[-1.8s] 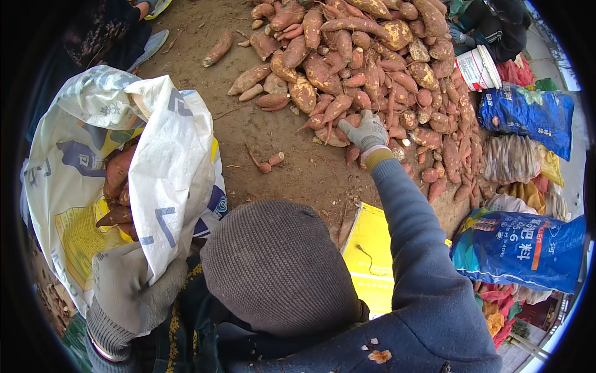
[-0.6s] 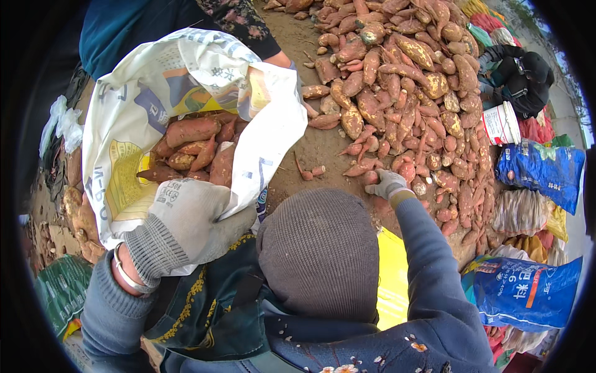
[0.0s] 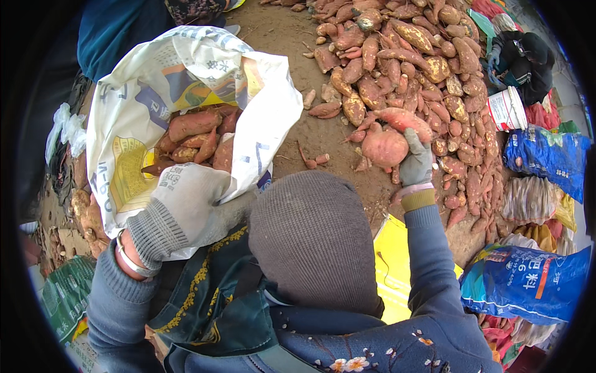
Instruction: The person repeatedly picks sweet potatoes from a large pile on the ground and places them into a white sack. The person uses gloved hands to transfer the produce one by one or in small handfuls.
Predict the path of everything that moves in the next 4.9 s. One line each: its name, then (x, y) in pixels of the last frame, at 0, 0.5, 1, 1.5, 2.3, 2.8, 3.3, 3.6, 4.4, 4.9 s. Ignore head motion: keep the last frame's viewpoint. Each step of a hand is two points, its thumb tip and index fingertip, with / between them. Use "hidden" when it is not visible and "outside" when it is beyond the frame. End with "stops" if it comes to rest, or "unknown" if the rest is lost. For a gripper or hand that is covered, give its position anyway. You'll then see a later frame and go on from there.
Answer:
pair of reddish sweet potatoes: (391, 138) (185, 126) hidden hidden hidden hidden hidden hidden hidden hidden
small round tapered sweet potato: hidden hidden (380, 151) (377, 166) (363, 170) (220, 61) (178, 140) stops
cigarette: hidden hidden hidden hidden hidden hidden hidden (317, 239) (224, 216) (279, 197)
left hand: (252, 200)/(226, 204) (249, 201)/(226, 207) (237, 207)/(224, 197) (234, 205)/(225, 198) (240, 205)/(218, 205) outside outside/(277, 369) (188, 337)/(260, 287) (213, 261)/(218, 180) (243, 243)/(277, 206)
right hand: (410, 131)/(407, 120) (183, 73)/(195, 11) (356, 161)/(378, 150) (375, 175)/(386, 157) (358, 179)/(371, 164) (222, 95)/outside (417, 174)/(437, 167) (413, 171)/(435, 167) (386, 192)/(407, 198) (411, 154)/(417, 154)

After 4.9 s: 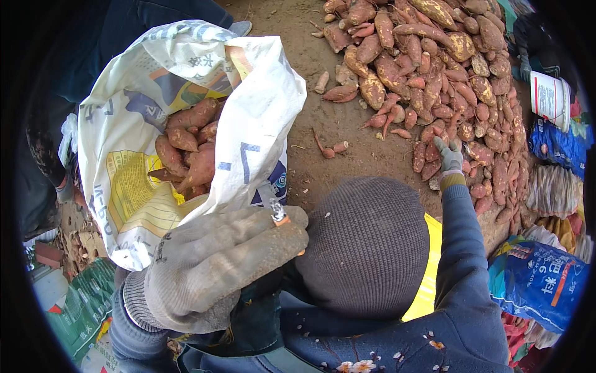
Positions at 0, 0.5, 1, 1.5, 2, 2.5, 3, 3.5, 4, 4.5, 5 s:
white woven sack: (191, 140) (191, 140) (191, 140) (179, 143) (180, 142) (201, 153) (193, 147) (193, 147) (188, 146) (186, 144) (197, 132)
cigarette: (280, 218) (257, 203) hidden hidden hidden hidden hidden hidden hidden hidden hidden
handful of small red sweet potatoes: (440, 138) (417, 135) (223, 44) (226, 74) (229, 99) (233, 120) stops
long yellow-mottled sweet potato: hidden hidden hidden hidden hidden hidden hidden (291, 114) (276, 107) (308, 106) outside
left hand: (243, 270)/(276, 233) (227, 277)/(252, 245) (178, 294)/(157, 279) (222, 266)/(209, 255) (216, 203)/(215, 197) (206, 201)/(203, 197) (177, 203)/(174, 196) (67, 197)/(69, 173) (88, 181)/(80, 170) (102, 188)/(99, 176) (117, 174)/(112, 170)
right hand: (436, 138)/(442, 137) (425, 123)/(426, 117) (206, 93)/(170, 70) (221, 85)/(188, 79) (252, 67)/(221, 56) (283, 41)/(255, 24) (416, 42)/(417, 31) (386, 150)/(404, 141) (294, 128)/(292, 104) (304, 125)/(309, 117) (164, 82)/outside

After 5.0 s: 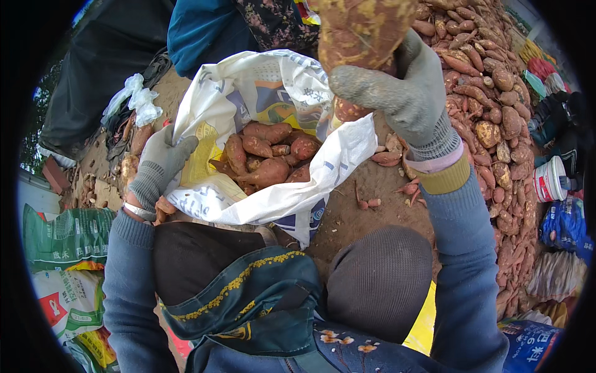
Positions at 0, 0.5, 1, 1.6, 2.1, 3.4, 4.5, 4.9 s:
white woven sack: (270, 145) (261, 152) (257, 158) (261, 153) (261, 161) (269, 164) (258, 163) (259, 163)
long yellow-mottled sweet potato: (363, 37) (252, 165) (252, 165) (252, 165) (252, 165) (252, 165) hidden hidden
plump orange-pink sweet potato: (365, 129) (365, 129) (352, 124) (302, 124) hidden (269, 208) hidden hidden
red sweet potato with a pale cut piece: (386, 158) (386, 158) (386, 158) (386, 158) hidden (403, 90) hidden hidden
left hand: (192, 141)/(185, 136) (164, 139)/(167, 132) (169, 138)/(168, 137) (186, 134)/(183, 131) (188, 134)/(191, 133) (199, 137)/(195, 133) (174, 137)/(178, 136) (174, 137)/(178, 136)
right hand: (335, 97)/(339, 34) (370, 129)/(381, 120) (344, 126)/(354, 127) (350, 59)/(347, 29) (368, 156)/(362, 143) (405, 81)/(418, 56) (398, 216)/(407, 205) (404, 214)/(415, 205)

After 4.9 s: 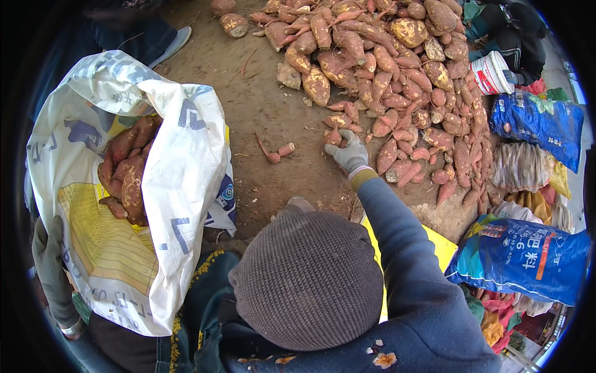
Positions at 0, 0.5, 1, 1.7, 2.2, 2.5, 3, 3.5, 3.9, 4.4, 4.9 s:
white woven sack: (130, 186) (127, 211) (126, 190) (130, 195) (127, 187) (128, 185) (122, 185) (121, 187) (124, 192) stops
handful of small dark sweet potatoes: (333, 138) (72, 74) hidden hidden hidden hidden hidden hidden hidden hidden hidden
thin curved red sweet potato: hidden hidden (328, 164) (314, 148) stops
handful of small muddy sweet potatoes: (339, 121) (339, 121) (339, 121) (330, 129) (335, 138) (364, 82) hidden hidden hidden hidden hidden
pair of oblong red sweet potatoes: (387, 155) (387, 155) (387, 155) (387, 155) (387, 155) (387, 155) (387, 155) (387, 155) (376, 166) (157, 54) (126, 213)
left hand: (54, 220)/(59, 212) (56, 215)/(60, 205) (54, 221)/(58, 210) (51, 223)/(56, 212) (56, 219)/(58, 205) (56, 212)/(58, 197) (55, 215)/(59, 203) (49, 218)/(55, 206) (53, 217)/(56, 206) (58, 210)/(61, 198) (58, 220)/(61, 206)
right hand: (328, 148)/(338, 132) (102, 127)/(83, 66) (326, 166)/(336, 152) (328, 141)/(338, 112) (338, 144)/(345, 124) (378, 74)/(371, 55) (277, 72)/(314, 42) (384, 154)/(402, 156) (351, 171)/(374, 161) (127, 110)/outside (350, 135)/(379, 129)

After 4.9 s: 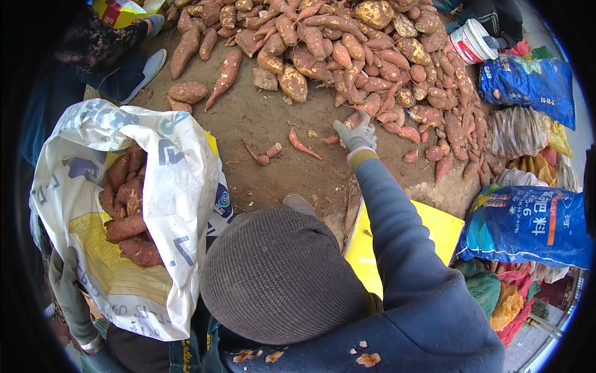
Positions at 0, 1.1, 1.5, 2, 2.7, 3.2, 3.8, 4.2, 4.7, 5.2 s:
white woven sack: (128, 214) (138, 207) (156, 195) (117, 185) (146, 165) (139, 167) (145, 149) (145, 139) (145, 152) (155, 166)
sweet potato with pale broken end: (352, 121) (71, 196) (135, 185) hidden hidden hidden hidden hidden hidden hidden
thin brown root: hidden hidden hidden hidden hidden hidden (343, 214) (349, 230) (356, 248) hidden
left hand: (68, 249)/(70, 236) (116, 252)/(95, 242) (123, 230)/(122, 229) (51, 202)/(33, 179) (91, 201)/(101, 180) (89, 190)/(99, 200) (62, 214)/(69, 184) (57, 217)/(62, 189) (75, 221)/(76, 188) (67, 217)/(71, 193)
right hand: (335, 126)/(364, 115) (109, 158)/(80, 71) (183, 150)/(187, 115) (130, 40)/(116, 42) (196, 1)/outside (356, 38)/(362, 36) (356, 230)/(369, 205) (334, 225)/(340, 204) (359, 266)/(370, 245) (398, 163)/(415, 151)

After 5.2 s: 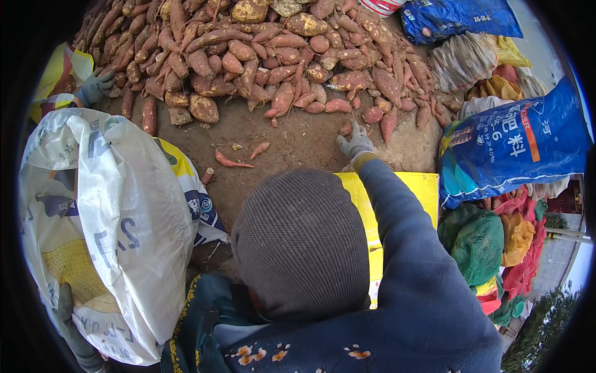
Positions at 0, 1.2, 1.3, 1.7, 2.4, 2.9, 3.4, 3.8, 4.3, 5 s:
white woven sack: (112, 228) (106, 229) (113, 251) (96, 234) (103, 238) (100, 235) stops
handful of cut-ended sweet potatoes: (346, 129) (89, 37) hidden hidden hidden hidden hidden hidden hidden hidden
brown tapered sweet potato: hidden hidden hidden hidden (236, 117) (226, 114) (79, 222) hidden hidden hidden
left hand: (63, 290)/(61, 272) (68, 273)/(72, 256) (69, 275)/(71, 253) (68, 275)/(70, 251) (70, 279)/(66, 258) (71, 278)/(69, 257) (71, 279)/(71, 259) (75, 285)/(69, 265) (76, 293)/(72, 273) (71, 282)/(70, 258)
right hand: (339, 139)/(353, 120) (96, 73)/(102, 16) unknown

